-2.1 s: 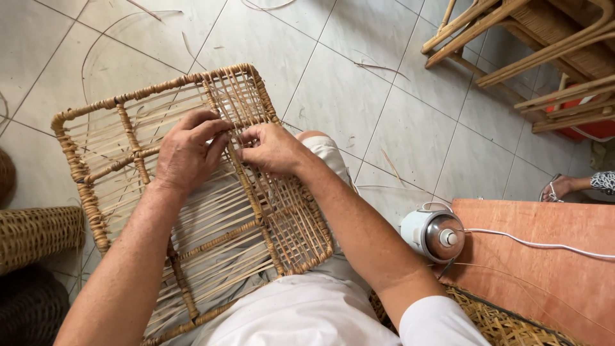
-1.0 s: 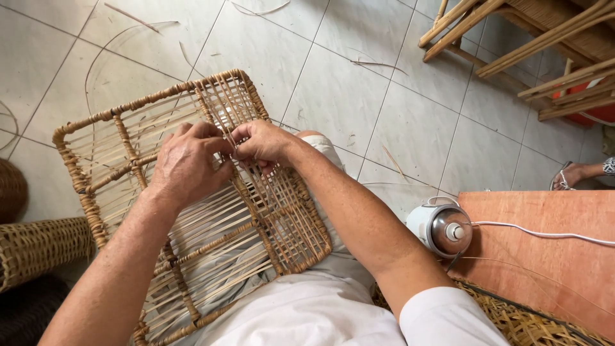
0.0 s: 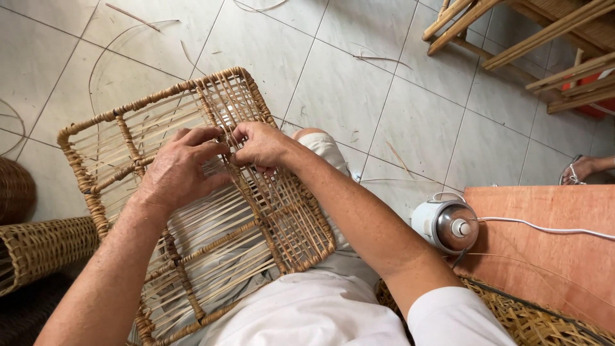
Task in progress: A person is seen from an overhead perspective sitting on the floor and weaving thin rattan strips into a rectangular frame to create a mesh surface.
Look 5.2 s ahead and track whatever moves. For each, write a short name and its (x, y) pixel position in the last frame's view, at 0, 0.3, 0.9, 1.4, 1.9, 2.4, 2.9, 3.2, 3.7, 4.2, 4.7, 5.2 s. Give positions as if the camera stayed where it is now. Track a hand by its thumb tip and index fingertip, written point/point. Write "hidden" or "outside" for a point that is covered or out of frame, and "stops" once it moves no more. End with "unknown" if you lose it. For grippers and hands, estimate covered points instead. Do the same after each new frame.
left hand: (229, 177)/(229, 152) (229, 169)/(230, 150) (229, 164)/(227, 145) (229, 164)/(230, 146) (222, 167)/(230, 147) (223, 147)/(225, 144) (235, 175)/(235, 155) (236, 172)/(239, 164) (228, 163)/(230, 163) (229, 151)/(225, 147) (233, 159)/(231, 156) (226, 158)/(226, 154)
right hand: (237, 160)/(235, 149) (231, 158)/(233, 148) (236, 157)/(237, 152) (237, 158)/(232, 147) (225, 161)/(229, 146) (243, 167)/(233, 149) (248, 166)/(236, 149) (246, 168)/(238, 151) (244, 167)/(238, 151) (233, 127)/(230, 128) (222, 139)/(228, 139) (223, 135)/(217, 130)

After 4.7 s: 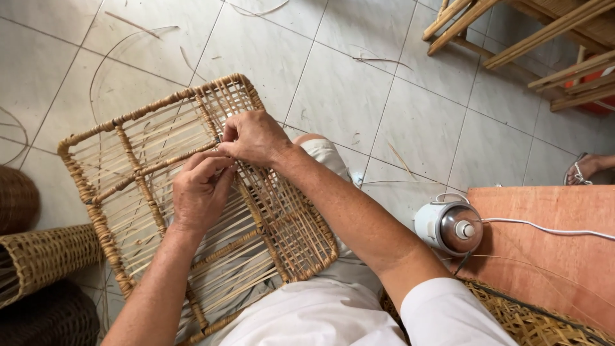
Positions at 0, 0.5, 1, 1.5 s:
left hand: (235, 167)/(232, 164) (228, 165)/(228, 162) (207, 145)/(207, 146) (197, 109)/(191, 110)
right hand: (224, 147)/(229, 147) (225, 143)/(219, 138) (231, 146)/(214, 139) (228, 151)/(220, 127)

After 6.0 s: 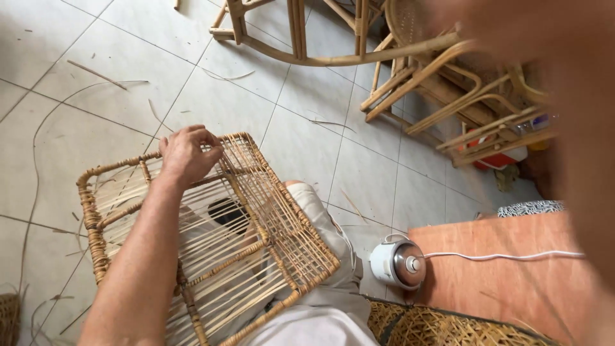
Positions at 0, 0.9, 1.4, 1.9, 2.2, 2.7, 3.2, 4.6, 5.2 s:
rectangular woven rattan frame: (202, 244) (203, 253) (203, 253) (203, 253) (203, 253) (203, 253) (203, 253) (185, 247) (182, 248)
long thin rattan strip: (509, 245) (312, 218) (119, 224) (240, 84) (290, 220) (319, 189) (258, 192) (213, 207) (211, 184)
left hand: (222, 152)/(216, 147) (256, 206)/(272, 205) unknown
right hand: (336, 16)/outside (182, 171)/(153, 155) (335, 197)/(322, 209) (321, 150)/(312, 158) (279, 106)/(258, 104) (367, 73)/(362, 59) (338, 179)/(338, 175) (229, 210)/(224, 187) (210, 197)/(217, 200)

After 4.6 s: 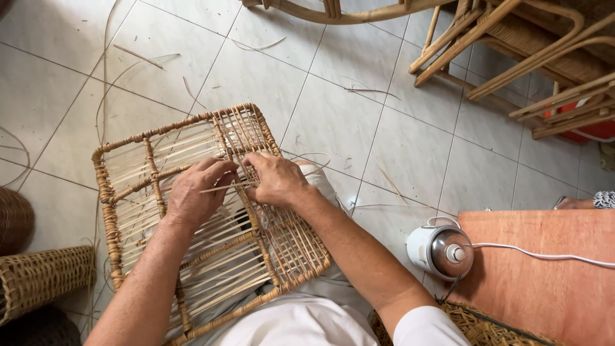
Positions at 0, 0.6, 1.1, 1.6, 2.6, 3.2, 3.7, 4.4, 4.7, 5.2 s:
long thin rattan strip: (235, 185) (234, 162) (232, 156) (230, 154) (234, 158) stops
left hand: (233, 176)/(235, 169) (233, 168)/(230, 163) (230, 167)/(231, 161) (230, 170)/(232, 162) (235, 184)/(234, 165) (236, 187)/(232, 166) (239, 187)/(231, 167) (229, 179)/(234, 166) (228, 171)/(231, 164) (235, 162)/(232, 159)
right hand: (250, 189)/(246, 165) (233, 175)/(242, 177) (243, 167)/(244, 168) (250, 169)/(248, 167) (240, 171)/(248, 161) (241, 173)/(243, 163) (241, 169)/(245, 162) (247, 170)/(249, 170) (239, 164)/(242, 166) (236, 162)/(240, 160)

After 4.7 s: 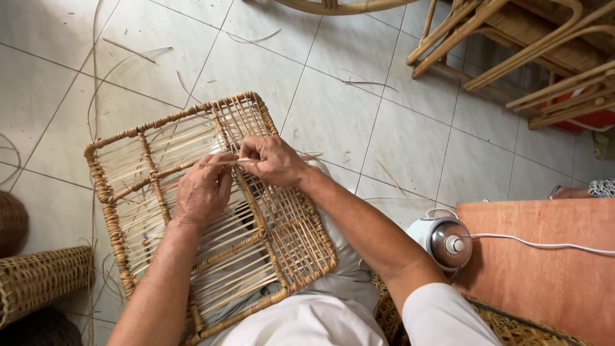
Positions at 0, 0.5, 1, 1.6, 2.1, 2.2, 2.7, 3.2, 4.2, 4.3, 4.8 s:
rectangular woven rattan frame: (208, 217) (211, 220) (216, 211) (258, 236) (267, 253) (271, 253) (277, 253) (245, 250) (219, 225) (212, 227) (199, 215)
long thin rattan strip: (238, 161) (236, 158) (237, 156) (351, 204) (350, 220) (354, 221) (360, 241) (333, 231) (231, 158) (225, 152) hidden
left hand: (232, 169)/(234, 162) (239, 160)/(236, 157) (241, 156)/(235, 156) (330, 220)/(335, 221) (337, 249)/(338, 241) (340, 250)/(341, 245) (351, 267)/(353, 261) (324, 232)/(322, 239) (249, 163)/(244, 164) (226, 151)/(224, 153) (207, 139)/(206, 139)
right hand: (243, 162)/(246, 163) (240, 160)/(244, 158) (267, 125)/(274, 116) (385, 181)/(402, 136) (393, 193)/(414, 150) (398, 195)/(419, 150) (414, 194)/(432, 151) (397, 183)/(403, 136) (318, 154)/(315, 118) (297, 140)/(292, 114) (272, 128)/(269, 114)

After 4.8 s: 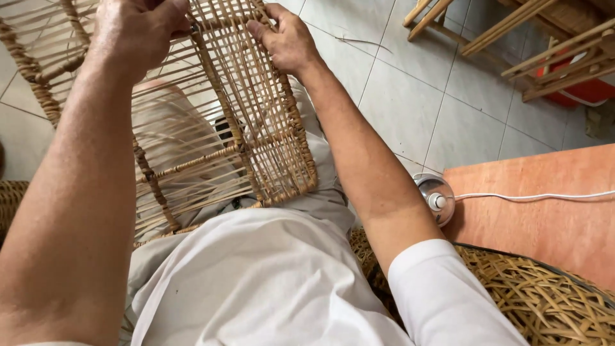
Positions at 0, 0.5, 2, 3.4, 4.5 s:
rectangular woven rattan frame: (173, 101) (173, 87) (190, 99) (197, 113) (194, 109)
long thin rattan strip: hidden hidden (222, 27) (213, 52) (222, 56)
left hand: (180, 5)/(181, 10) outside (214, 19)/(215, 22) (195, 52)/(195, 41) (225, 65)/(218, 69)
right hand: (250, 22)/(250, 15) (268, 13)/outside (229, 36)/(223, 43) (229, 63)/(231, 65) (227, 65)/(224, 58)

